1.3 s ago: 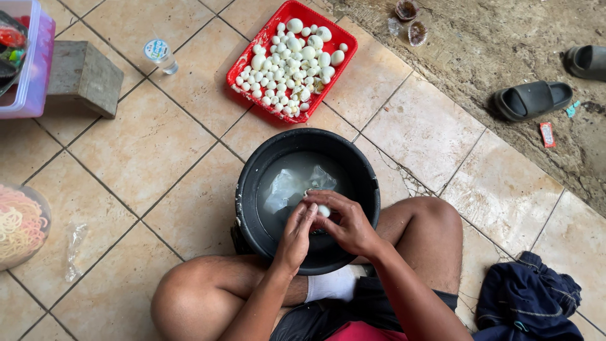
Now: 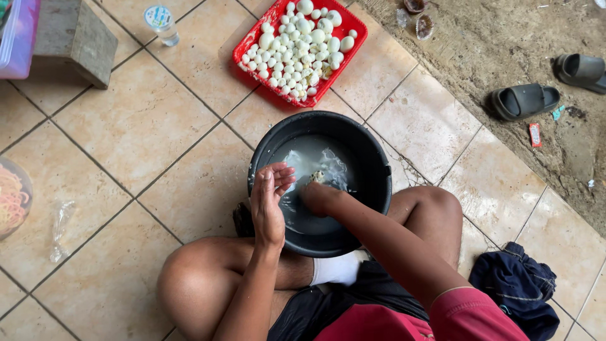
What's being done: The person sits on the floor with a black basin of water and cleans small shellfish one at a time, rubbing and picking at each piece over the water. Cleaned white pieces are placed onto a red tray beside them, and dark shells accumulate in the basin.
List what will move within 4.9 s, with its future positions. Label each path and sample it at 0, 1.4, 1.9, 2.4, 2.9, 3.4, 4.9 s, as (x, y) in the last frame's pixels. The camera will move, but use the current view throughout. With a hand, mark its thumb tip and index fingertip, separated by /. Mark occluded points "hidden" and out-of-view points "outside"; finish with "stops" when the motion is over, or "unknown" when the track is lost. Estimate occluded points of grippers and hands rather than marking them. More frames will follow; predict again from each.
left hand: (266, 173)/(284, 166) (281, 171)/(301, 169) (284, 171)/(304, 169) (288, 172)/(307, 171) (288, 172)/(307, 171) (289, 173)/(309, 171) (306, 216)/(310, 212)
right hand: (316, 208)/(311, 202) (324, 217)/(328, 212) (310, 231)/(309, 220) (309, 206)/(318, 211) (295, 207)/(298, 219) (315, 217)/(310, 209) (342, 205)/(328, 190)

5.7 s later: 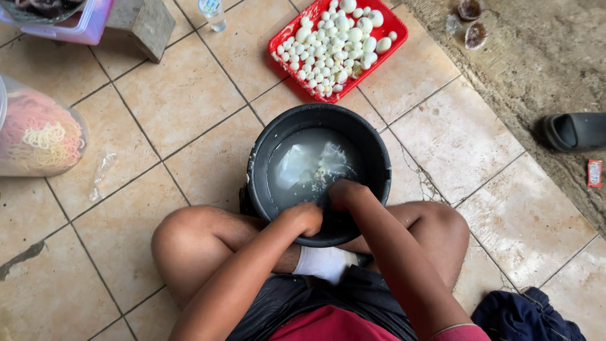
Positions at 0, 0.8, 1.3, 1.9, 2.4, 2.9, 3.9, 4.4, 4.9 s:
black plastic bag: hidden hidden hidden (320, 197) (313, 190) (324, 181) (300, 216) (298, 195) (310, 209)
left hand: (311, 225)/(313, 224) (300, 202)/(299, 200) (296, 196)/(295, 196) (299, 208)/(296, 204) (302, 178)/(298, 172) (323, 166)/(312, 172) (309, 248)/(297, 248) (331, 246)/(316, 247) (335, 253)/(321, 252)
right hand: (337, 209)/(335, 202) (327, 196)/(327, 190) (330, 209)/(330, 205) (330, 201)/(321, 187) (328, 188)/(328, 178) (343, 205)/(339, 195) (313, 222)/(308, 221) (297, 205)/(296, 194) (322, 217)/(324, 213)

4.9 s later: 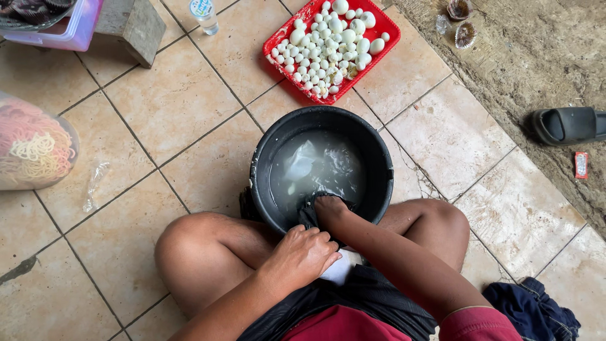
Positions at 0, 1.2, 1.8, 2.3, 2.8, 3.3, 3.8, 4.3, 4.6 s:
black plastic bag: (311, 212) (323, 147) (310, 163) stops
left hand: (340, 255)/(326, 254) (315, 159)/(317, 147) (300, 187)/(305, 176) (295, 199)/(305, 185) (305, 217)/(307, 215) (325, 192)/(328, 181) (331, 201)/(334, 189) (329, 199)/(330, 188) (328, 199)/(326, 191)
right hand: (322, 219)/(323, 214) (302, 215)/(308, 207) (312, 233)/(307, 226) (314, 226)/(310, 213) (317, 232)/(308, 225) (331, 202)/(337, 171) (330, 207)/(331, 190) (334, 202)/(339, 192) (336, 201)/(337, 192)

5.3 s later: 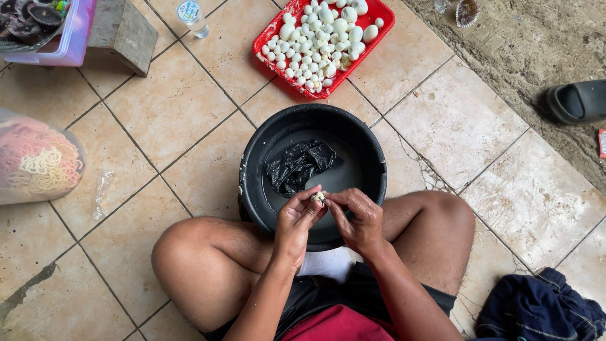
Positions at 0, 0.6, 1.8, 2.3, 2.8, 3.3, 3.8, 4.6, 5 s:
speckled quail egg: (319, 198) (318, 202) (305, 191) (320, 200) (318, 193) (328, 199) (312, 191) (326, 188) (312, 183)
left hand: (319, 201)/(321, 188) (318, 202)/(324, 189) (300, 194)/(307, 176) (325, 203)/(326, 184) (324, 196)/(320, 183) (323, 199)/(331, 188) (303, 189)/(317, 178) (317, 190)/(329, 178) (308, 186)/(315, 173)
right hand: (328, 201)/(329, 195) (327, 204)/(329, 198) (346, 184)/(345, 183) (328, 202)/(329, 195) (328, 199)/(331, 192) (347, 191)/(347, 191) (360, 180)/(357, 181) (340, 189)/(338, 189) (344, 188)/(348, 177)

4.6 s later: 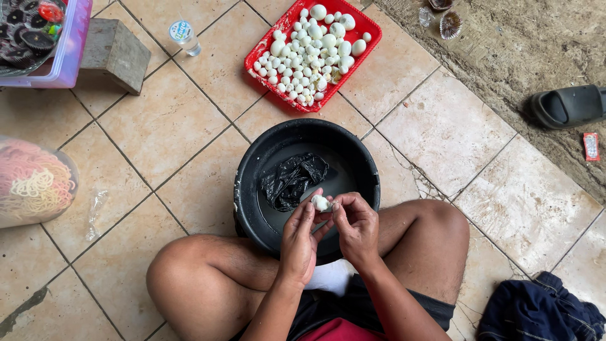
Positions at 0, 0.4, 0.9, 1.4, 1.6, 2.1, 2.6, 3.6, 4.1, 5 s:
speckled quail egg: (320, 203) (306, 198) (320, 204) (305, 203) (305, 203) (322, 215) (314, 207) (318, 203) (308, 205) (294, 207)
left hand: (311, 206)/(323, 193) (302, 202)/(309, 189) (310, 205)/(323, 191) (302, 204)/(310, 192) (305, 204)/(308, 194) (313, 212)/(327, 206) (309, 210)/(317, 197) (302, 205)/(315, 187) (313, 231)/(299, 229) (297, 212)/(293, 200)
right hand: (334, 204)/(331, 204) (338, 202)/(341, 191) (330, 206)/(329, 205) (343, 198)/(342, 195) (327, 215)/(332, 202) (338, 204)/(338, 203) (321, 213)/(322, 205) (313, 212)/(321, 195) (323, 214)/(327, 211) (337, 185)/(328, 179)

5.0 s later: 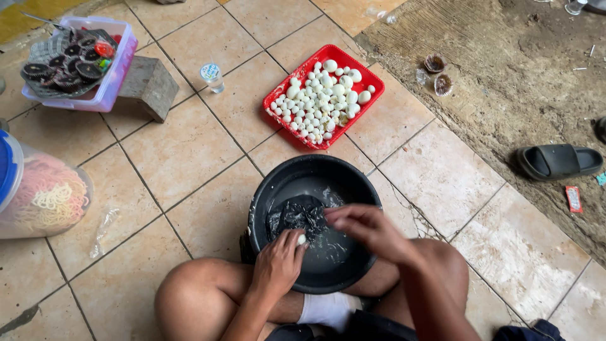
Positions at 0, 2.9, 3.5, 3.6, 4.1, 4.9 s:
speckled quail egg: (301, 240) hidden (294, 231) (293, 230) hidden hidden
right hand: (344, 220)/(335, 215) (344, 93)/(346, 69) (319, 258)/(312, 243) (313, 256)/(312, 241) (314, 251)/(315, 247) (323, 268)/(312, 259)

